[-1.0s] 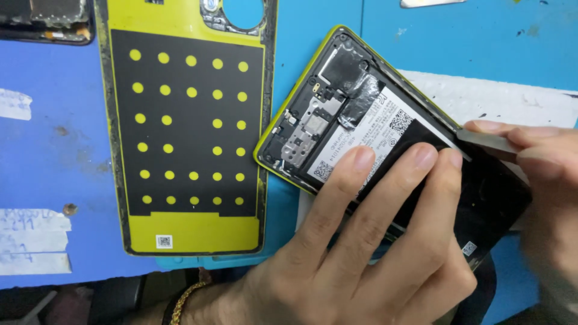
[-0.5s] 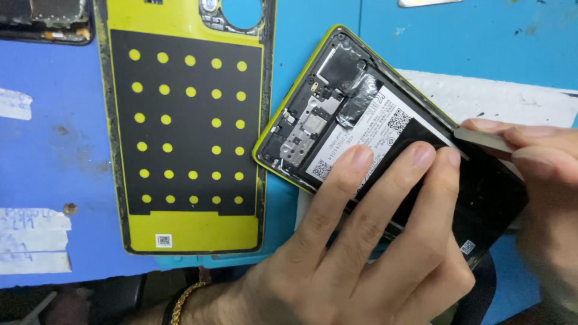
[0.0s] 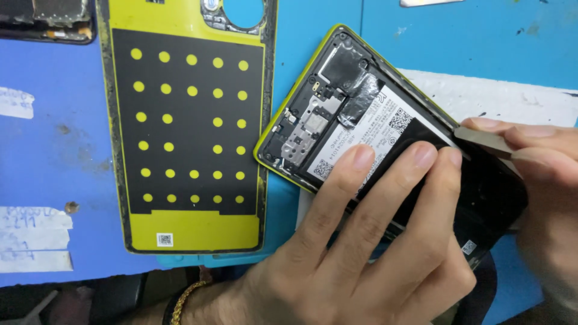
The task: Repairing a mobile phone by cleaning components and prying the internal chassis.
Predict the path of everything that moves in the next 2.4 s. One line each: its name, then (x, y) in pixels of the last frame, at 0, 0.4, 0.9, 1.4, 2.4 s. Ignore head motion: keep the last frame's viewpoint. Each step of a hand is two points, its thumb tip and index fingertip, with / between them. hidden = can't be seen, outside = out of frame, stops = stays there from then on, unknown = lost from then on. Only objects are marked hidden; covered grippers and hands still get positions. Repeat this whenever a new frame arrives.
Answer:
flat metal pry tool: (486, 142) (494, 148) (494, 147) (497, 145) (497, 143)
right hand: (523, 168)/(521, 154) (535, 177)/(525, 160) (549, 173)/(528, 156) (561, 160)/(523, 144) (560, 150)/(526, 137)

